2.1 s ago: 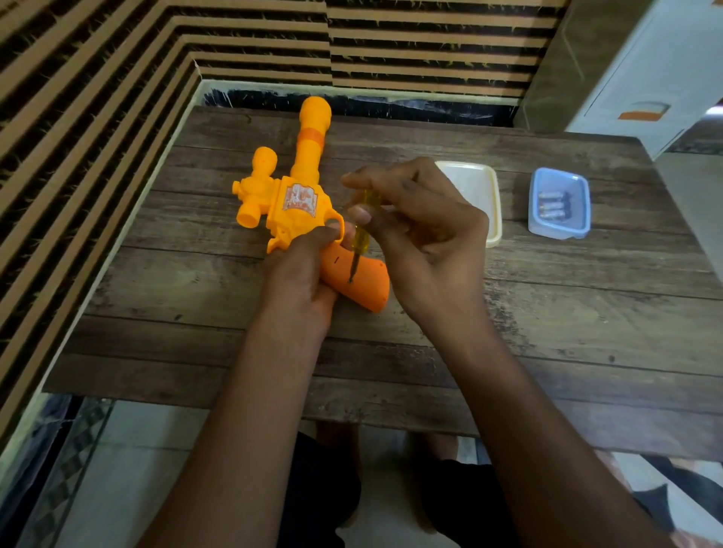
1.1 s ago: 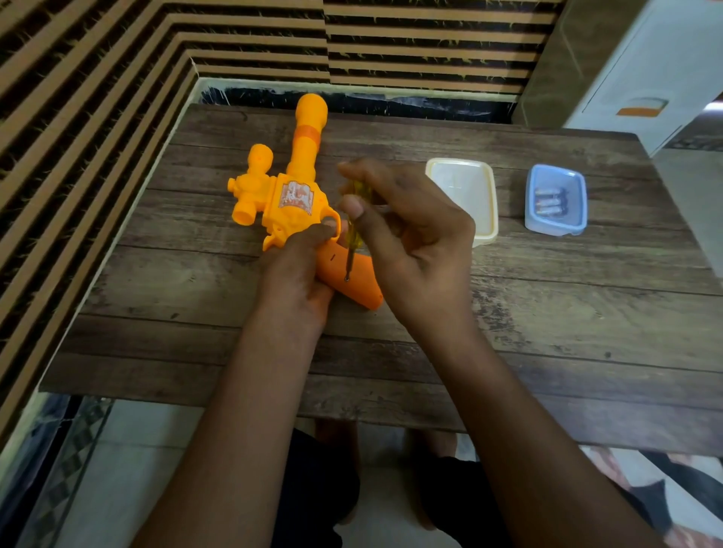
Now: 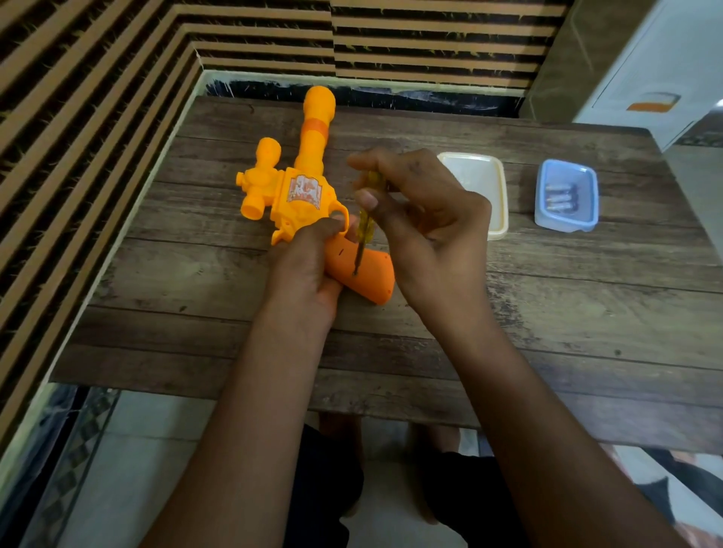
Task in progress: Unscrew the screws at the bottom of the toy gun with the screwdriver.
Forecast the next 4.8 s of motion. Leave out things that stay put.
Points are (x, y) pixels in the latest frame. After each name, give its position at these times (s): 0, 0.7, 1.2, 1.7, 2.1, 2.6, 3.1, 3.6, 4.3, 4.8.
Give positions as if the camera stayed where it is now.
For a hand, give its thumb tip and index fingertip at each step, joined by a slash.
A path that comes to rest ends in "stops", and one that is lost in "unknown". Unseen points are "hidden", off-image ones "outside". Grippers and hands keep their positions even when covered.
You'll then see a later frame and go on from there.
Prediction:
right hand: (369, 196)/(362, 167) (373, 199)/(366, 172) (369, 204)/(367, 176) (368, 203)/(368, 176) (381, 197)/(380, 171) (390, 198)/(387, 165) (382, 200)/(375, 162) (386, 207)/(376, 163) (372, 201)/(371, 170) (374, 198)/(375, 166)

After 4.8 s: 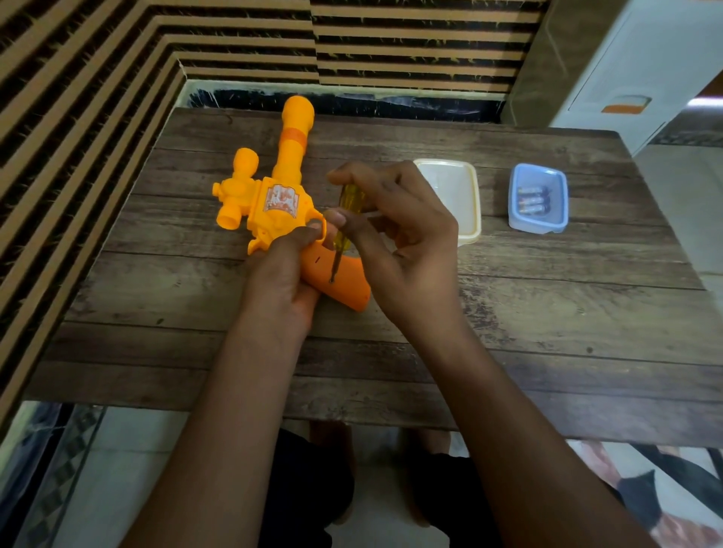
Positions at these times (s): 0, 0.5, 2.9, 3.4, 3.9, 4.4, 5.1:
yellow screwdriver: (343, 233) (346, 230) (319, 245) (326, 251) (329, 235) (339, 242) (355, 230)
left hand: (323, 229)/(314, 215) (323, 228)/(310, 212) (314, 224)/(317, 217) (319, 228)/(320, 218) (331, 238)/(336, 214) (332, 229)/(334, 215) (326, 232)/(316, 219)
right hand: (342, 208)/(343, 176) (355, 208)/(348, 176) (332, 233)/(303, 200) (334, 229)/(310, 194) (330, 227)/(319, 195) (340, 219)/(333, 192) (373, 203)/(363, 174)

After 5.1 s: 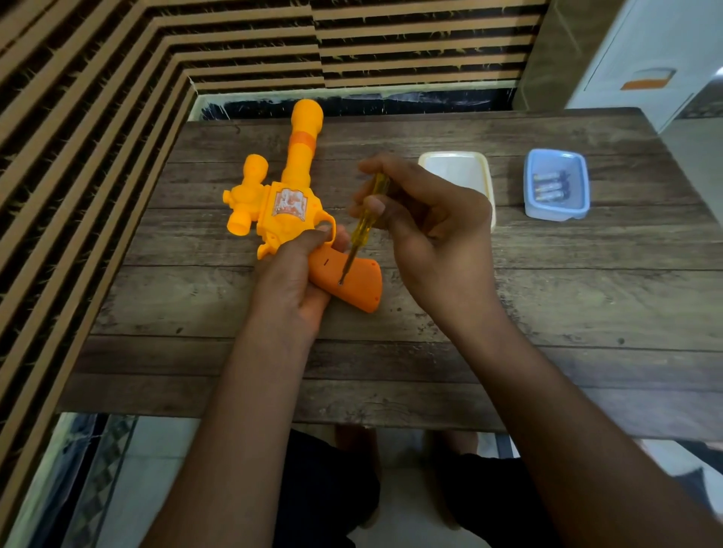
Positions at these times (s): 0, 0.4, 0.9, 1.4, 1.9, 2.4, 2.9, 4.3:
yellow screwdriver: (363, 228) (365, 229) (356, 235) (343, 247) (346, 242) (344, 238) (337, 241) (339, 246)
left hand: (335, 232)/(325, 220) (335, 230)/(326, 219) (332, 233)/(325, 219) (347, 229)/(333, 212) (332, 231)/(326, 217) (327, 234)/(319, 218) (334, 222)/(323, 213) (342, 238)/(340, 215)
right hand: (379, 199)/(367, 170) (377, 200)/(374, 171) (361, 204)/(357, 171) (348, 224)/(329, 201) (352, 220)/(339, 183) (354, 215)/(337, 186) (343, 221)/(326, 199) (332, 228)/(324, 207)

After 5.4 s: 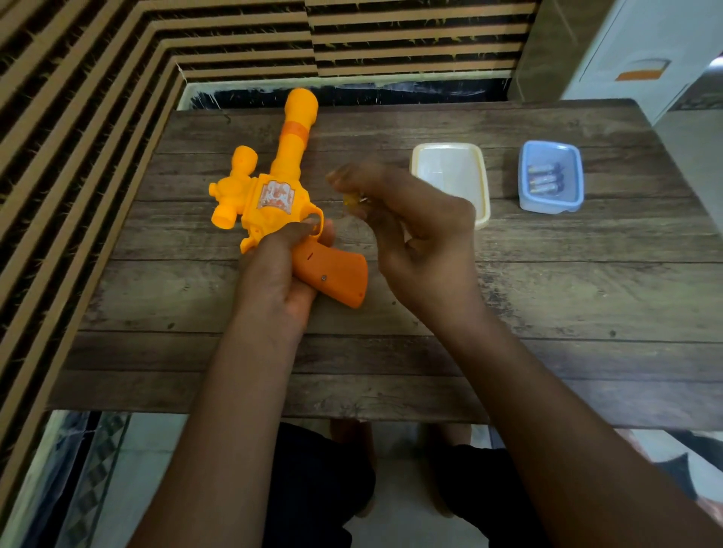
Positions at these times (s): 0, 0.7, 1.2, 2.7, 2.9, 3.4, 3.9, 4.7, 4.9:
orange toy gun: (279, 206) (260, 212) (261, 201) (342, 173) (343, 170) stops
yellow screwdriver: (352, 200) (332, 202) (341, 218) (356, 223) stops
orange battery cover: (332, 272) (312, 280) (310, 270) hidden hidden hidden hidden hidden hidden
small metal screw: (323, 278) (303, 286) (304, 276) hidden hidden hidden hidden hidden hidden
left hand: (322, 223)/(311, 207) (289, 222)/(288, 210) (273, 226)/(275, 211) (342, 215)/(313, 175) (343, 214)/(316, 174) (345, 214)/(318, 175) stops
right hand: (381, 211)/(354, 184) (330, 245)/(327, 241) (358, 230)/(340, 219) (342, 276)/(334, 261) stops

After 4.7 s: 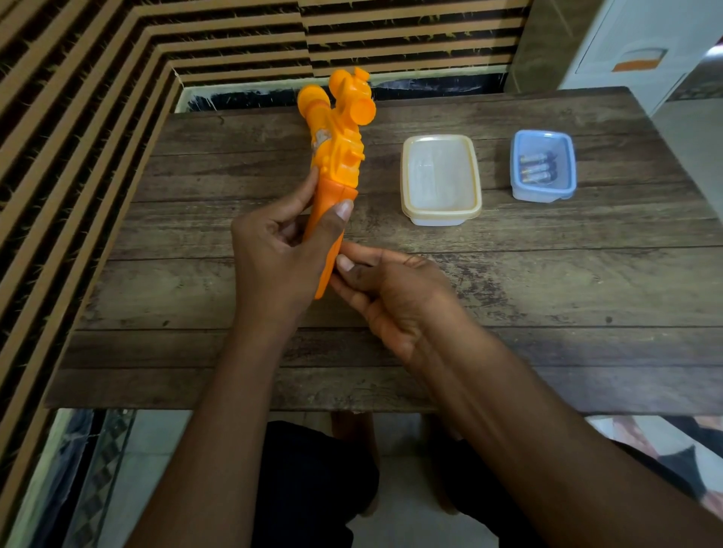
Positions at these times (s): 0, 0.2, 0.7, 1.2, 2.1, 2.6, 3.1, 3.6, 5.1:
orange toy gun: (338, 165) (337, 165) (344, 163) (353, 162) (354, 160) (298, 153) (262, 176) (253, 207) (271, 195)
orange battery cover: hidden hidden hidden hidden hidden hidden (305, 251) (303, 270) (319, 248)
left hand: (341, 204)/(310, 167) (341, 206)/(312, 169) (348, 205)/(317, 168) (358, 203)/(329, 165) (363, 207)/(332, 169) (305, 185)/(284, 166) (280, 209)/(264, 195) (285, 229)/(272, 216) (310, 217)/(301, 214)
right hand: (334, 269)/(329, 253) (334, 270)/(329, 255) (337, 274)/(328, 250) (344, 276)/(328, 250) (348, 274)/(330, 252) (361, 262)/(349, 249) (410, 257)/(410, 254) (394, 273)/(413, 285) (334, 257)/(330, 235)

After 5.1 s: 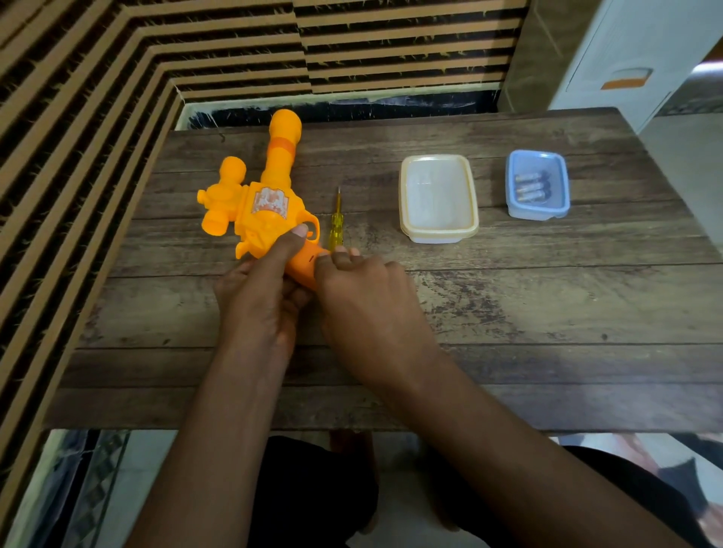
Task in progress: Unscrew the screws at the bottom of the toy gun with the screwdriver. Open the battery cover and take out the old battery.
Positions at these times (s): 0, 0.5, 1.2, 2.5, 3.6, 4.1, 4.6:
orange toy gun: (271, 212) (270, 212) (269, 216) (276, 218) (270, 224) (258, 226) (263, 228)
orange battery cover: (317, 264) (314, 266) (296, 276) (441, 286) hidden (470, 306) (470, 306)
left hand: (308, 234)/(300, 230) (312, 229)/(303, 233) (300, 222)/(301, 231) (299, 227)/(292, 220) (294, 237)/(290, 232) (279, 242)/(276, 237) (283, 241)/(276, 240)
right hand: (332, 273)/(329, 251) (334, 287)/(338, 290) (327, 290)/(326, 298) (444, 275)/(451, 265) (377, 277)/(368, 259) (328, 254)/(329, 247) (361, 240)/(350, 226)

